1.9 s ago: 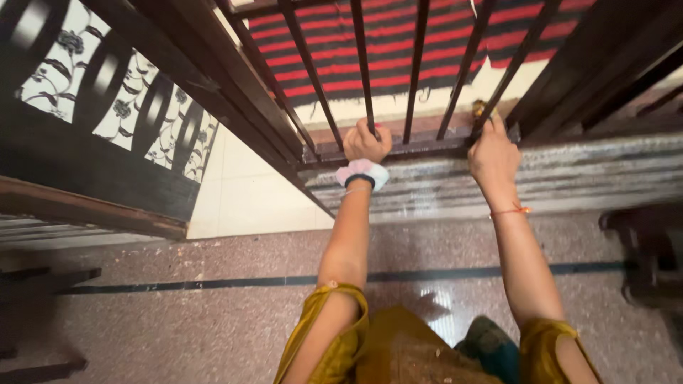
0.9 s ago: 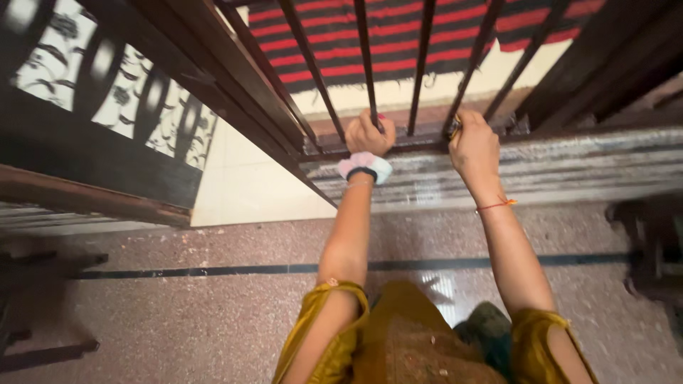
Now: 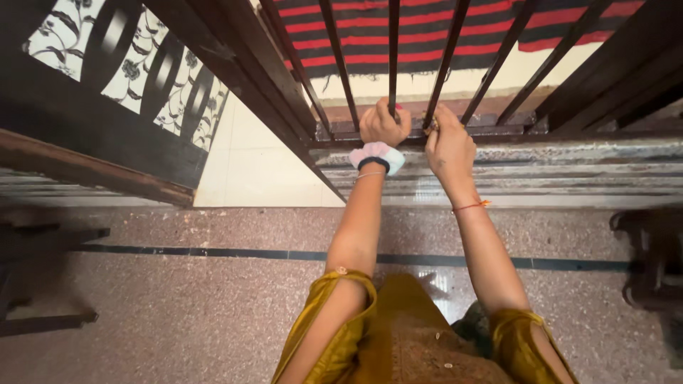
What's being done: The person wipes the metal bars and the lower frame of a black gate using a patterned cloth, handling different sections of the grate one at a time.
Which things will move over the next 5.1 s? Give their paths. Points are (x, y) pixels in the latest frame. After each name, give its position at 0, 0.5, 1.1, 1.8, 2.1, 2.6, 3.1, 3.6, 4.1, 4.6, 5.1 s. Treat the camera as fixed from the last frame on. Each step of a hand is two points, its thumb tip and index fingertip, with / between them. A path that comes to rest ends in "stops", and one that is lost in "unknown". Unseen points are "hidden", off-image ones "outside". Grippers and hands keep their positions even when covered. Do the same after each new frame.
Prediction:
multicolored patterned cloth: (432, 125) (450, 121) (463, 130) (473, 68) (466, 91) outside (458, 98) (457, 106) (526, 116) outside (508, 90)
right hand: (436, 127)/(434, 106) (452, 143)/(448, 125) (481, 133)/(469, 114) (486, 70)/(487, 38) (473, 94)/(470, 78) outside (474, 94)/(467, 89) (476, 88)/(468, 85) (541, 122)/(551, 98) (568, 19)/outside (511, 99)/(521, 70)

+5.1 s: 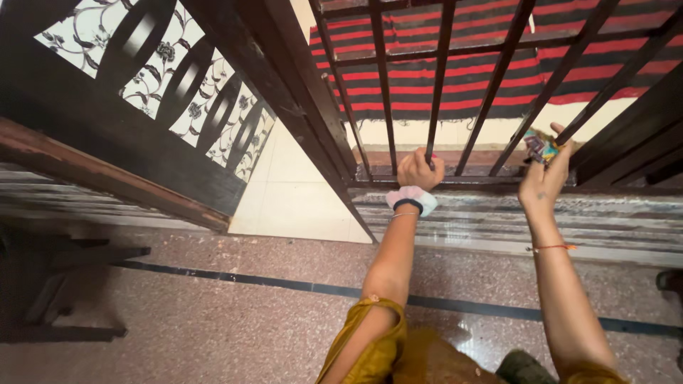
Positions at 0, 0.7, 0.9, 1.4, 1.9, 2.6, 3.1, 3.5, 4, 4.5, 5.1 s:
multicolored patterned cloth: (541, 146) (613, 69) (582, 104) (523, 154) (574, 83) (521, 156) (594, 77) (533, 136) (530, 144) (586, 80) (572, 111)
right hand: (544, 154)/(553, 129) (601, 74)/(611, 52) (576, 100)/(576, 93) (522, 142)/(524, 137) (591, 75)/(591, 61) (534, 153)/(535, 143) (618, 57)/(640, 37) (554, 125)/(550, 122) (545, 134)/(545, 128) (614, 60)/(616, 51) (584, 97)/(597, 81)

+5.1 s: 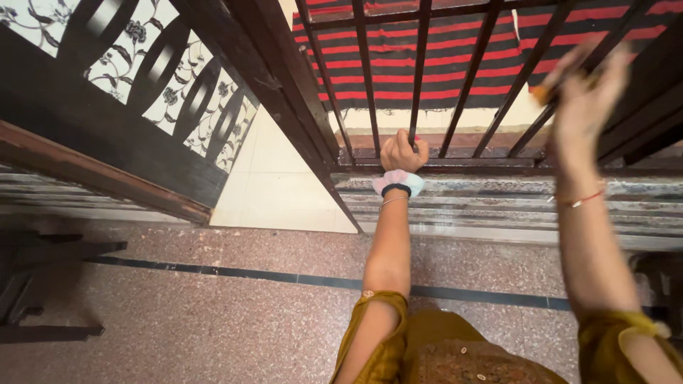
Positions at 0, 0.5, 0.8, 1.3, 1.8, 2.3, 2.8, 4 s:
multicolored patterned cloth: (555, 90) (532, 106) (511, 139) (568, 77) (511, 151) (539, 117) (542, 120) (519, 58)
right hand: (568, 75)/(580, 58) (544, 103)/(545, 79) (519, 141)/(519, 129) (577, 74)/(589, 35) (518, 149)/(521, 123) (548, 109)/(541, 97) (548, 115)/(551, 86) (510, 79)/(531, 46)

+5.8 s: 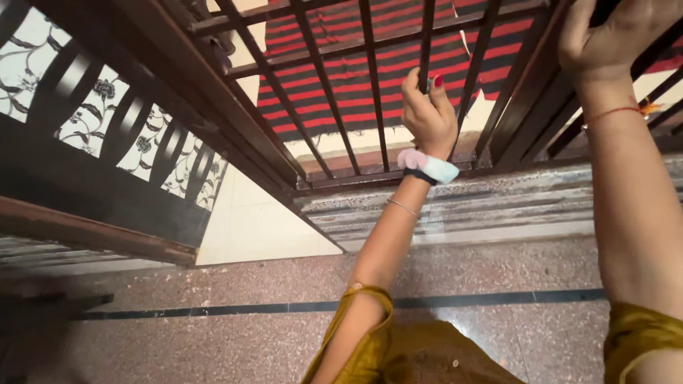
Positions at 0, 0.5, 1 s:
multicolored patterned cloth: hidden (436, 125) (449, 118)
left hand: (437, 76)/(418, 65) (441, 108)/(416, 84) (439, 76)/(429, 71)

